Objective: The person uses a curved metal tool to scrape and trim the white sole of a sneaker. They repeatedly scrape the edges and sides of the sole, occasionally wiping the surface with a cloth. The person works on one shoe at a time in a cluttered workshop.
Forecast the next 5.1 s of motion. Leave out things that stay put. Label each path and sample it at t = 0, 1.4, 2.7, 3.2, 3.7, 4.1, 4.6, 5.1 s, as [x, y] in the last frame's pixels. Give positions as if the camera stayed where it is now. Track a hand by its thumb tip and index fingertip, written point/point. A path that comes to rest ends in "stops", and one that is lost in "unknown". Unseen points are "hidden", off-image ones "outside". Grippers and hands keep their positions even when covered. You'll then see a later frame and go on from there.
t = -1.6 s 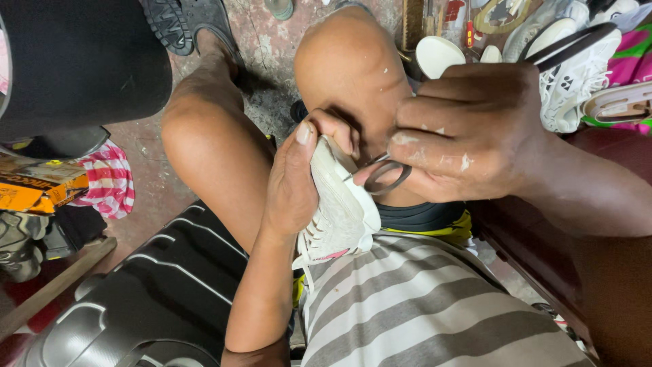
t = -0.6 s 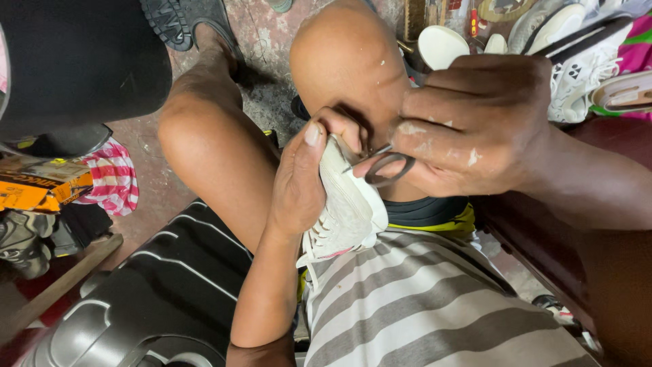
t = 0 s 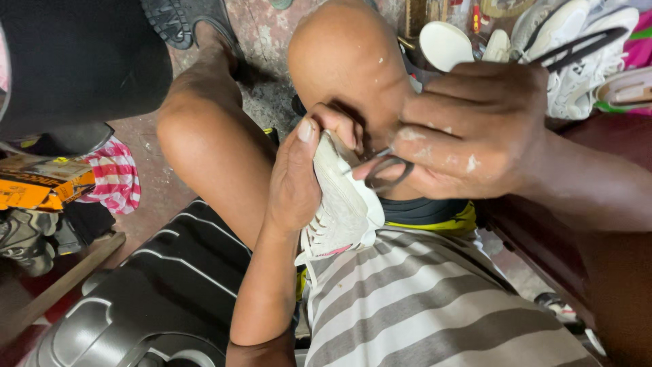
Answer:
white sneaker with pink logo: [343, 200] [341, 200] [335, 195] [336, 191] stops
black-handled metal scissors: [390, 161] [388, 166] [393, 177] [385, 165] [391, 170] [385, 165] [392, 175] [389, 185]
left hand: [306, 120]/[346, 140] [301, 119]/[344, 146] [290, 105]/[335, 136] [288, 106]/[336, 131] [290, 102]/[337, 136] [288, 103]/[331, 131] [287, 100]/[332, 132] [281, 102]/[326, 129]
right hand: [364, 173]/[417, 145] [361, 174]/[413, 141] [368, 179]/[414, 156] [363, 180]/[414, 150] [364, 182]/[421, 155] [364, 178]/[419, 153] [364, 187]/[417, 160] [369, 187]/[415, 167]

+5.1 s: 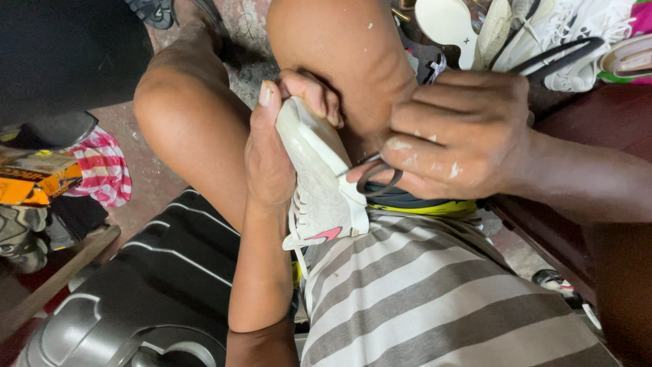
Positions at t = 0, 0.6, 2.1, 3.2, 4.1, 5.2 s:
white sneaker with pink logo: [323, 175] [319, 173] [307, 174] [317, 188] [312, 186] [270, 196]
black-handled metal scissors: [382, 165] [380, 173] [373, 172] [373, 170] [389, 186] [543, 7]
left hand: [266, 82]/[316, 111] [260, 79]/[313, 112] [233, 76]/[295, 109] [255, 101]/[313, 127] [243, 92]/[300, 123] [249, 184]/[245, 127]
right hand: [361, 169]/[409, 145] [359, 180]/[407, 152] [353, 188]/[398, 162] [348, 192]/[392, 159] [369, 194]/[405, 165] [495, 30]/[512, 21]

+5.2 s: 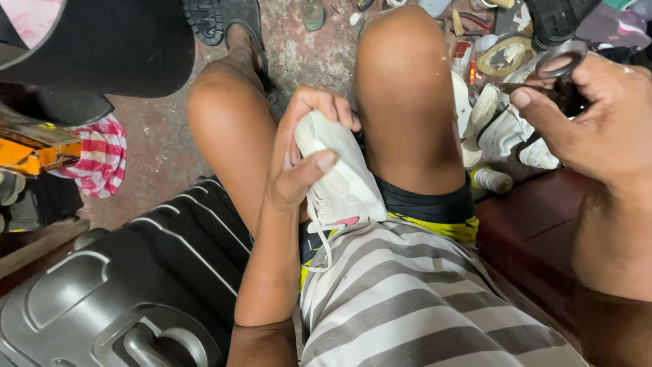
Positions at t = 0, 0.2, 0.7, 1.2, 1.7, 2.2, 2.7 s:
white sneaker with pink logo: [340, 175] [346, 168] [358, 156] [322, 149] [327, 134] [328, 128] [323, 142]
black-handled metal scissors: [555, 84] [560, 87] [525, 94] [459, 125] hidden hidden hidden
left hand: [333, 158]/[331, 118] [334, 147]/[330, 103] [331, 120]/[330, 89] [290, 105]/[271, 84] [293, 92]/[287, 77] [300, 80]/[296, 72] [286, 95]/[277, 83]
right hand: [521, 93]/[532, 90] [525, 95]/[536, 92] [505, 106]/[518, 98] [457, 128]/[462, 127] [419, 167]/[410, 156] [425, 172]/[418, 164] [439, 155]/[442, 153]

